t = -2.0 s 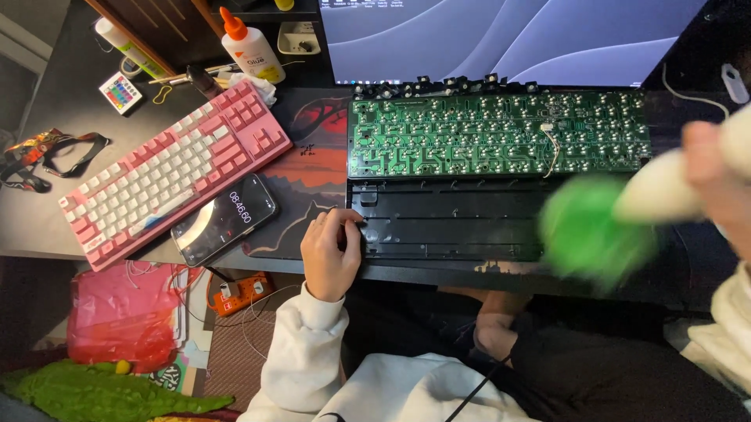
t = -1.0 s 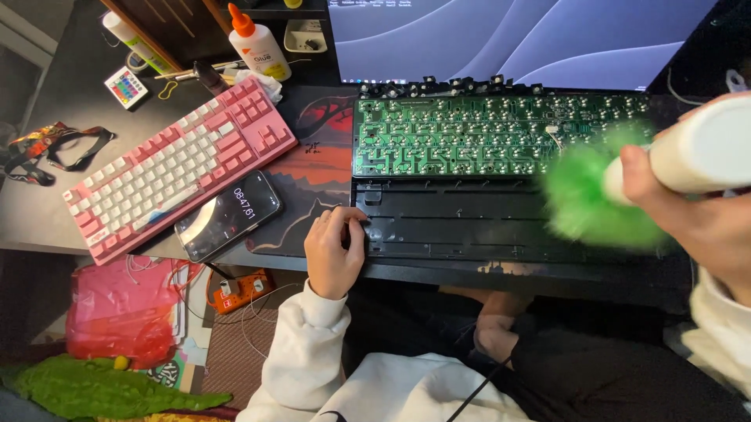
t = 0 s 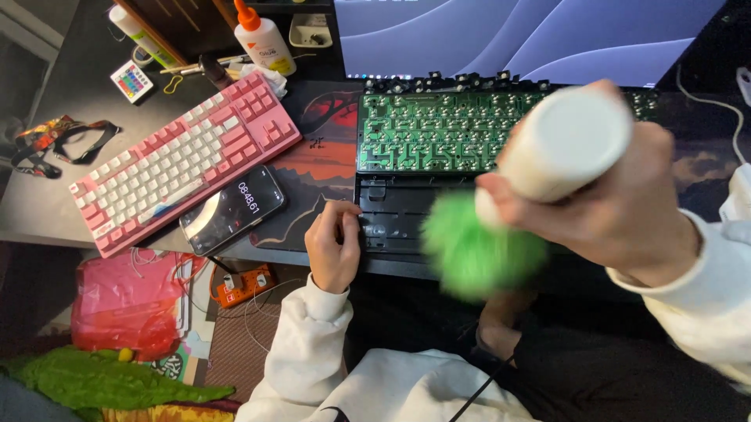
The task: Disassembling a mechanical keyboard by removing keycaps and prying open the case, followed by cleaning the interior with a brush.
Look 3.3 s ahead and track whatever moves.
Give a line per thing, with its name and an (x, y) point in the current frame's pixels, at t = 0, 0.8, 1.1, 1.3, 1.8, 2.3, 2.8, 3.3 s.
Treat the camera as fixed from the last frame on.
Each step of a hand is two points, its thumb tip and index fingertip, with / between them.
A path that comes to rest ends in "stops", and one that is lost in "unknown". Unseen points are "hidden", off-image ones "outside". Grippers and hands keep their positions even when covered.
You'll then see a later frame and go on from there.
white-handled green fluffy duster: (522, 182) (422, 163) (472, 160) (469, 129) (455, 168) (459, 158) (535, 171) (558, 152)
left hand: (346, 212)/(357, 216) (323, 221)/(328, 236) (327, 221)/(342, 230) (324, 221)/(340, 231) (319, 226)/(332, 236) stops
right hand: (488, 189)/(524, 139) (436, 142)/(448, 99) (454, 120)/(481, 94) (470, 105)/(496, 72) (461, 105)/(479, 83) (488, 97)/(498, 80) (496, 120)/(552, 91) (511, 137)/(559, 111)

